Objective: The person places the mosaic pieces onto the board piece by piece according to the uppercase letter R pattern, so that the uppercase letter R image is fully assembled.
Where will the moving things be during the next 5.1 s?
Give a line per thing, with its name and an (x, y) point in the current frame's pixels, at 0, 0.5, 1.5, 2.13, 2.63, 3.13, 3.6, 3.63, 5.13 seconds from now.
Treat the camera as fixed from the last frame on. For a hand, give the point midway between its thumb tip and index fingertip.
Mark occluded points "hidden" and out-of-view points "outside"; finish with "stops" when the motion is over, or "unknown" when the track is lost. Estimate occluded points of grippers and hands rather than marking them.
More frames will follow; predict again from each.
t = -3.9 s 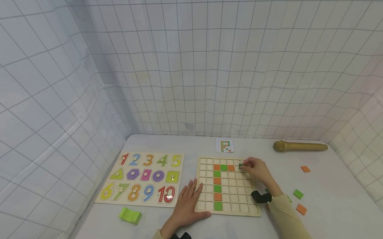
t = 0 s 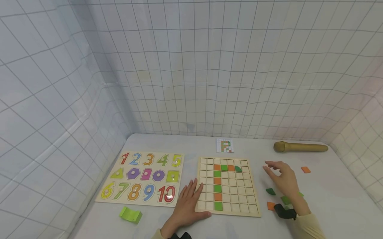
light green square tile: (301, 195) (301, 195) (301, 195) (298, 196) (298, 194) (298, 194) (292, 190) (291, 188) (239, 175)
right hand: (258, 166) (283, 172) (290, 184) (290, 190) (290, 192) (289, 193) (284, 191) (282, 190) (234, 174)

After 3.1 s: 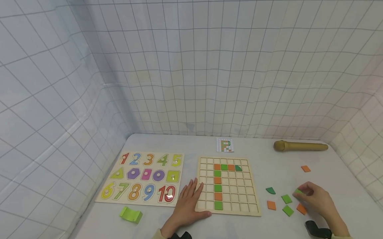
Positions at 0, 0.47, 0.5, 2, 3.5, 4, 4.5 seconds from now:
light green square tile: (298, 193) (292, 189) (291, 187) (239, 174) stops
right hand: (289, 192) (284, 190) (282, 189) (234, 173) stops

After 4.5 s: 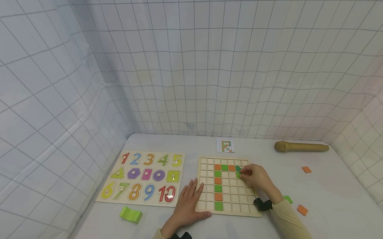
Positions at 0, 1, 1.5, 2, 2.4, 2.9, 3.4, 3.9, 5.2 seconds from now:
dark green quarter-circle tile: (271, 192) (271, 192) (271, 192) (271, 192) (270, 190) (270, 190) (271, 190) (271, 189) (243, 183)
right hand: (234, 175) (259, 177) (262, 184) (262, 187) (263, 190) (264, 191) (264, 191) (265, 190) (235, 179)

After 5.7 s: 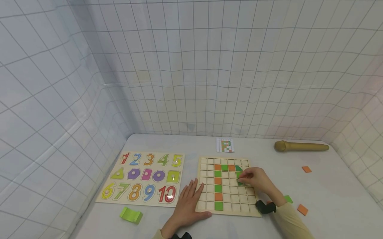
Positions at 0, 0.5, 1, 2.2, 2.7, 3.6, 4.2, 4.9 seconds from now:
right hand: (232, 180) (233, 180) (235, 182) (234, 182) (234, 183) (259, 183) (275, 189) (279, 196)

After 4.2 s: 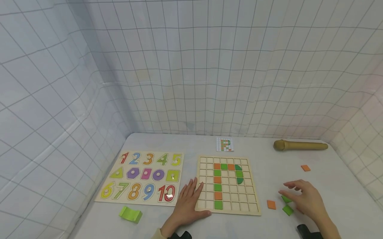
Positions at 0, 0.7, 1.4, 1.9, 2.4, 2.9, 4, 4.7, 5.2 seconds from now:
light green square tile: (287, 199) (287, 198) (287, 197) (285, 196) (283, 196) (266, 184) (225, 180) stops
right hand: (275, 188) (278, 195) (279, 199) (277, 197) (275, 196) (260, 185) (221, 179) stops

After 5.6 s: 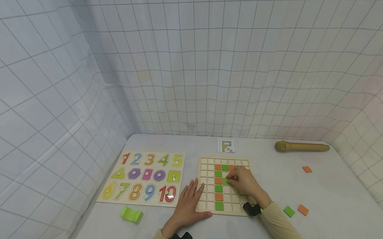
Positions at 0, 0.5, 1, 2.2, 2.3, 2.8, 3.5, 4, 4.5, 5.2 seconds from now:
orange square tile: (273, 206) (273, 206) (273, 206) (273, 206) (273, 206) (273, 206) (273, 206) (273, 205) (272, 203) (242, 180)
right hand: (220, 181) (221, 181) (220, 181) (254, 189) (255, 191) (258, 196) (263, 204) (264, 205) (261, 204) (233, 183)

